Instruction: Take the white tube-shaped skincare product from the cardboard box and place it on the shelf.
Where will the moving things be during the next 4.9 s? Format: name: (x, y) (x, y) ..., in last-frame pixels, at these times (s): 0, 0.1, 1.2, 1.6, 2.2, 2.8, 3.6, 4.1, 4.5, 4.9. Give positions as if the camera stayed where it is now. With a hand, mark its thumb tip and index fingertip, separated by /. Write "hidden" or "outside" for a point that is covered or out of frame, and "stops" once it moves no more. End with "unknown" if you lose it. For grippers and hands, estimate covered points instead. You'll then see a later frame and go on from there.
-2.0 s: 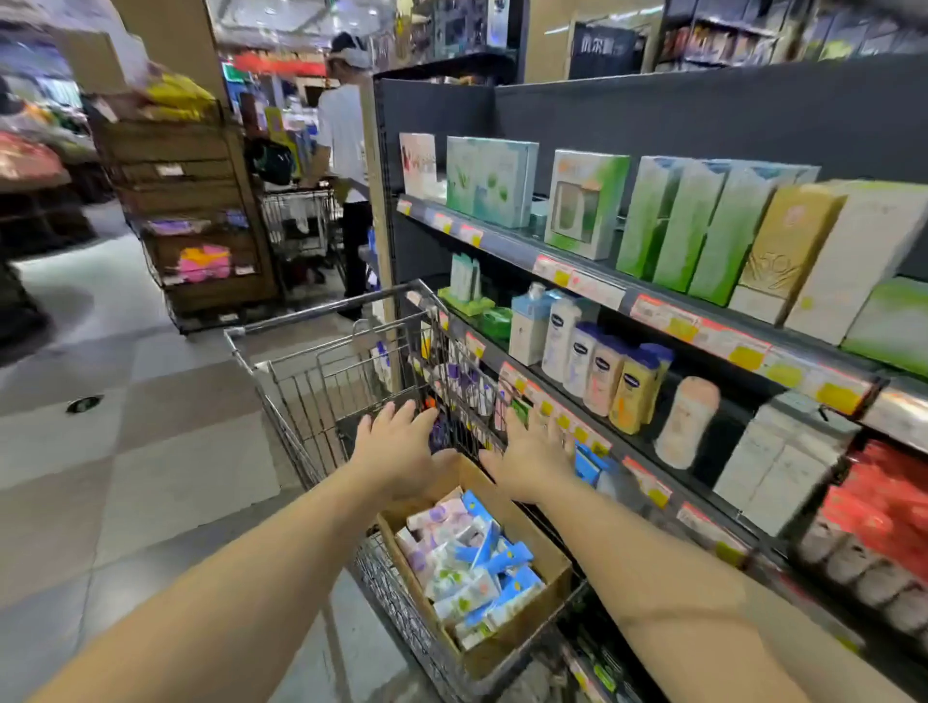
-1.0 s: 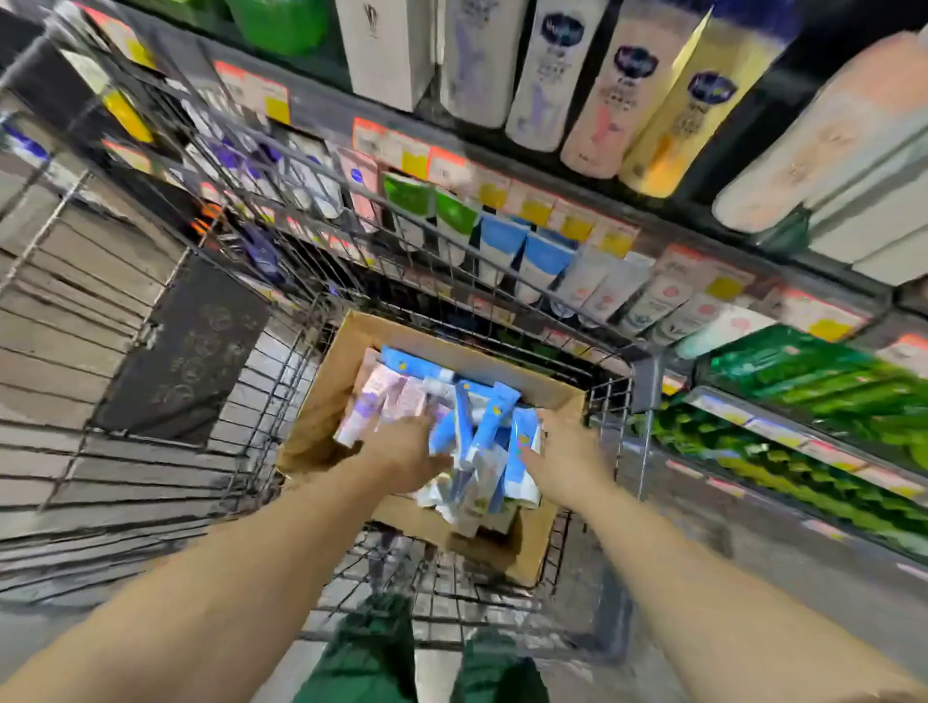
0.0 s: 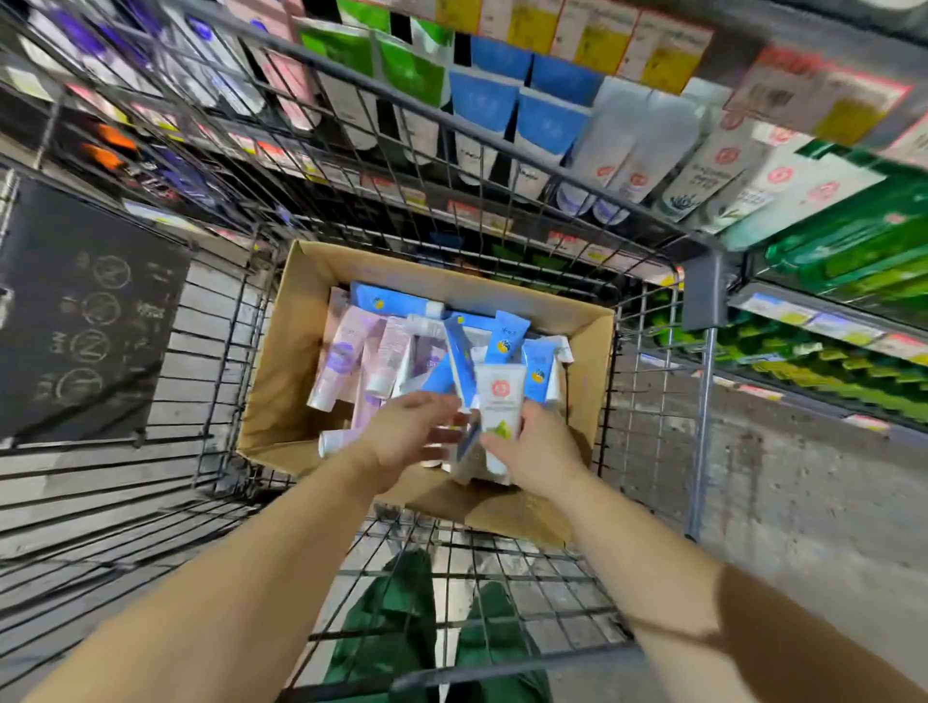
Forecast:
white tube with green leaf print: (500, 409) (522, 385) (579, 309) outside hidden hidden hidden hidden hidden hidden
white tube with green leaf print: hidden hidden (493, 334) outside hidden hidden hidden hidden hidden hidden
left hand: (466, 406)/(466, 411) (446, 414)/(444, 418) (498, 387)/(491, 372) outside unknown
right hand: (482, 435)/(493, 417) (500, 407)/(516, 399) (549, 331)/(571, 313) outside unknown

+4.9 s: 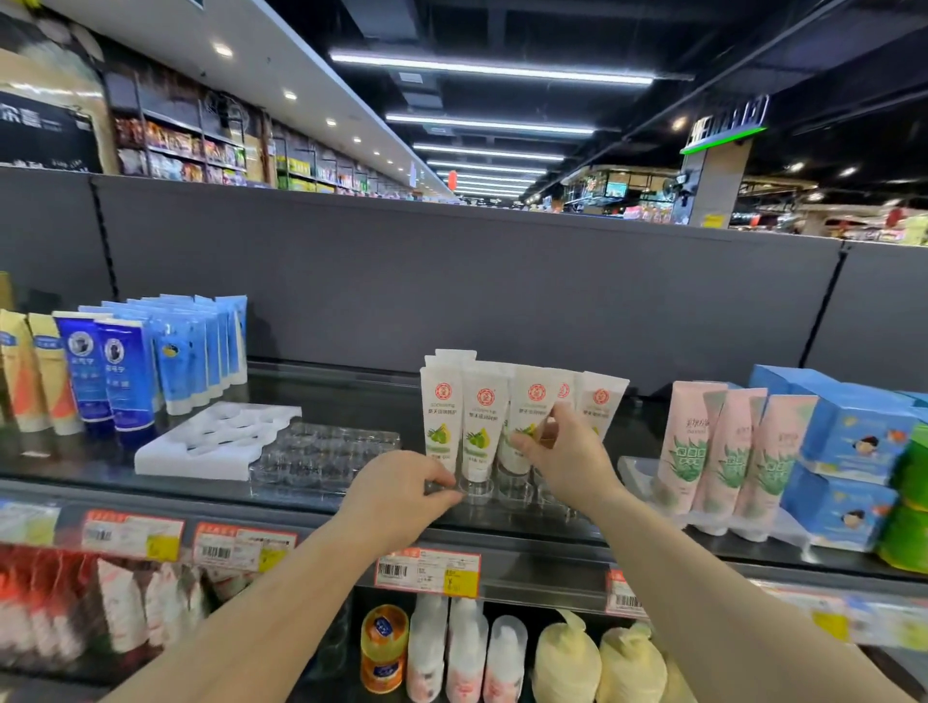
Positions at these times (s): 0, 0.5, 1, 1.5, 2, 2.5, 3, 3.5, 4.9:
left hand: (463, 483)/(461, 471) (462, 488)/(462, 476) (448, 468)/(444, 445) (58, 617)/(80, 547) unknown
right hand: (510, 432)/(526, 420) (509, 445)/(526, 436) (518, 441)/(539, 419) (121, 618)/(190, 531) outside outside outside outside outside

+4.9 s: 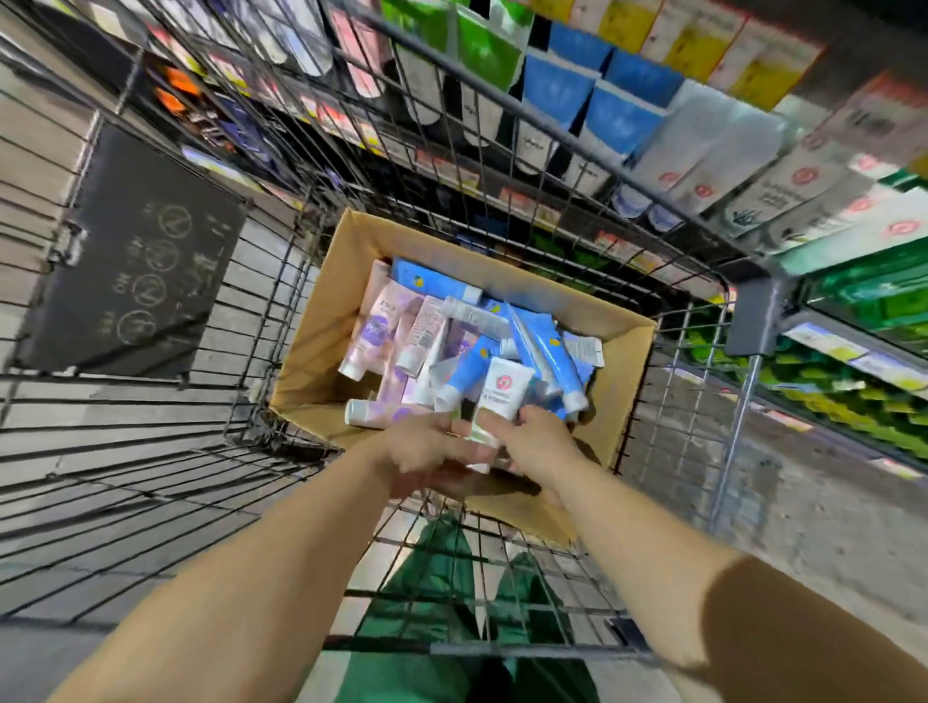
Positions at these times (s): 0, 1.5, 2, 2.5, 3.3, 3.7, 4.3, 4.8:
white tube with green leaf print: (496, 407) (892, 364) hidden hidden hidden hidden hidden hidden
left hand: (499, 453)/(497, 446) (847, 365)/(855, 357) unknown
right hand: (471, 412)/(482, 423) (849, 412)/(842, 374) unknown

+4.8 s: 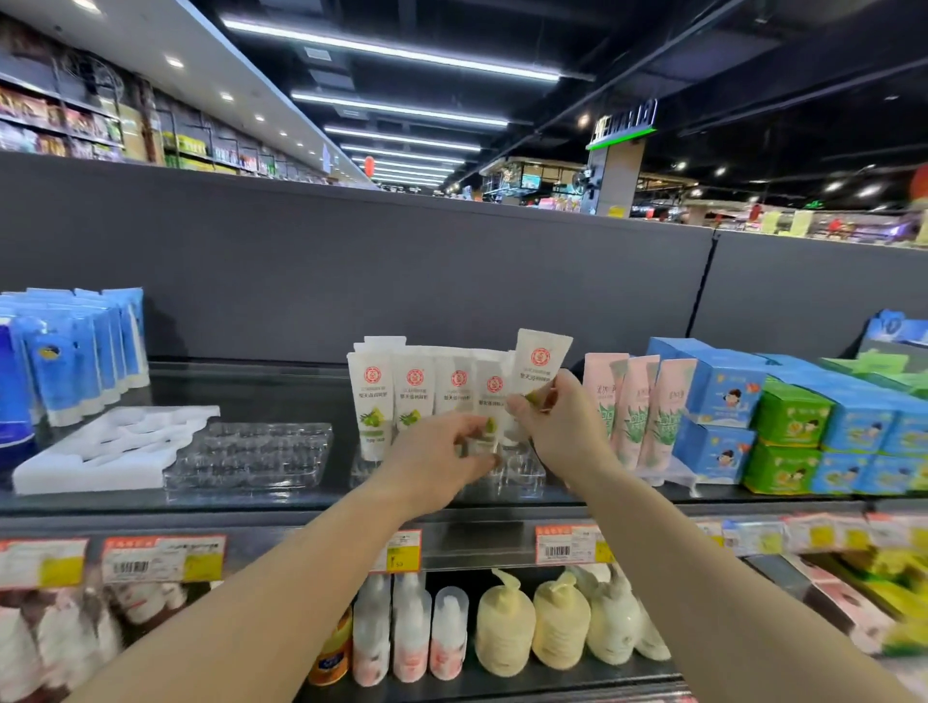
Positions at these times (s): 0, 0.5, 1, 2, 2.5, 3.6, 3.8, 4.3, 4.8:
white tube with green leaf print: (531, 384) (528, 401) (527, 409) (399, 480) hidden hidden hidden hidden hidden
left hand: (494, 452)/(493, 420) (487, 491)/(487, 454) (490, 494)/(489, 457) outside unknown
right hand: (508, 395)/(523, 387) (516, 417)/(532, 403) (519, 437)/(528, 414) outside unknown

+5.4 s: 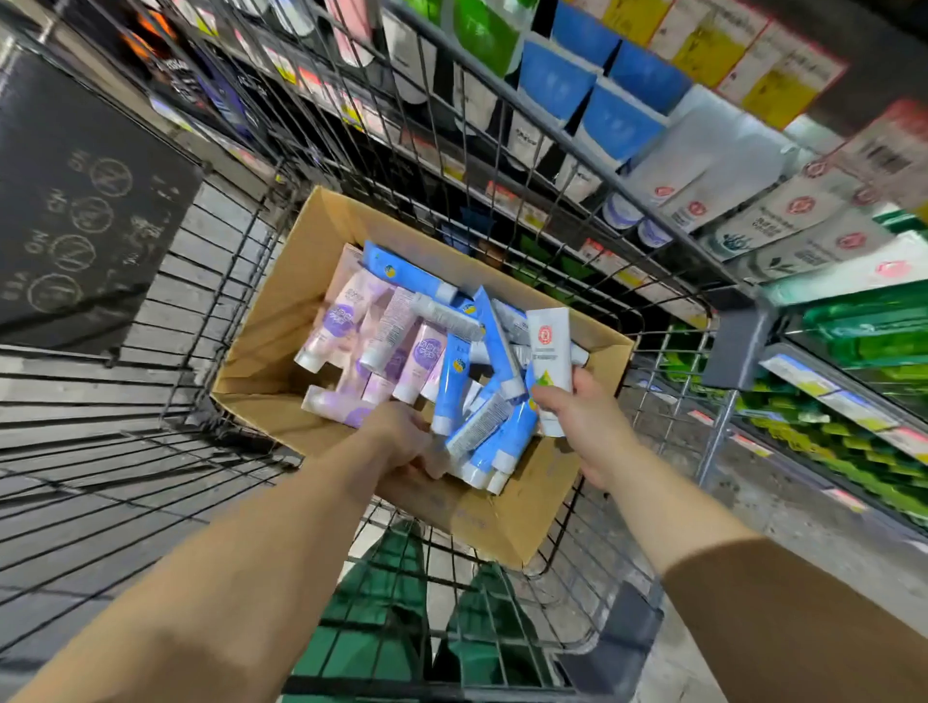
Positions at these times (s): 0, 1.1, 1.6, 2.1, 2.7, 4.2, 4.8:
white tube with green leaf print: (550, 368) (531, 382) (630, 392) outside hidden hidden hidden
white tube with green leaf print: hidden (437, 433) (502, 403) hidden hidden hidden hidden
left hand: (435, 450)/(428, 445) (446, 458)/(438, 452) (530, 443)/(509, 403) outside unknown
right hand: (532, 386)/(536, 366) (506, 402)/(513, 385) (589, 426)/(596, 394) outside unknown

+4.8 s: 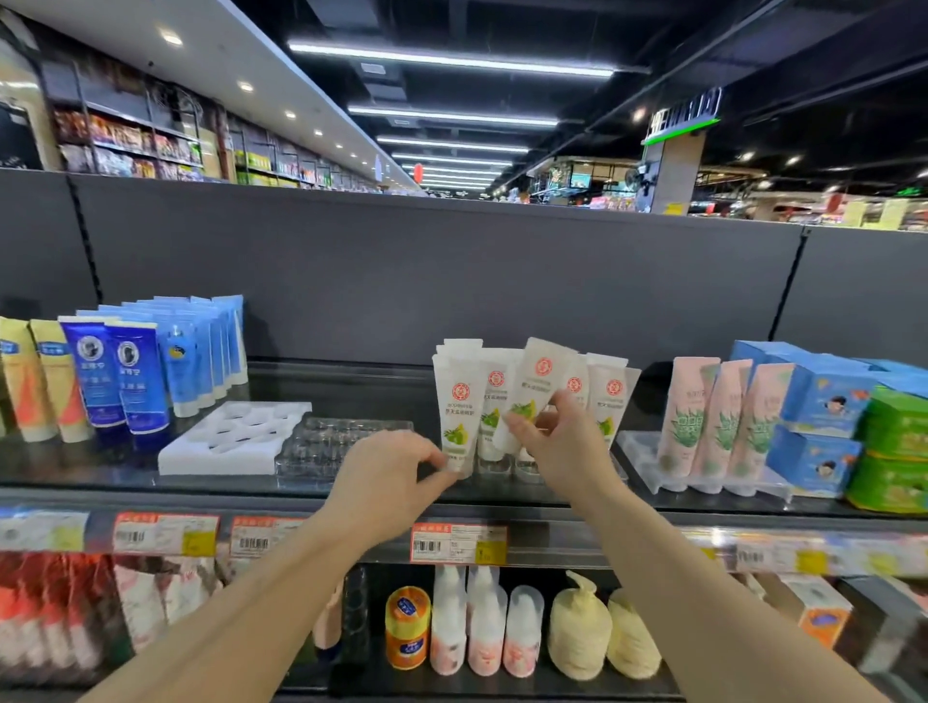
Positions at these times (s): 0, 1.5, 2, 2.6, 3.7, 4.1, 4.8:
white tube with green leaf print: (529, 394) (502, 422) (459, 449) hidden hidden hidden hidden
left hand: (460, 467)/(455, 458) (455, 484)/(446, 447) (114, 628)/(119, 539) unknown
right hand: (507, 409)/(519, 400) (485, 444)/(506, 453) (245, 571)/(315, 518) unknown

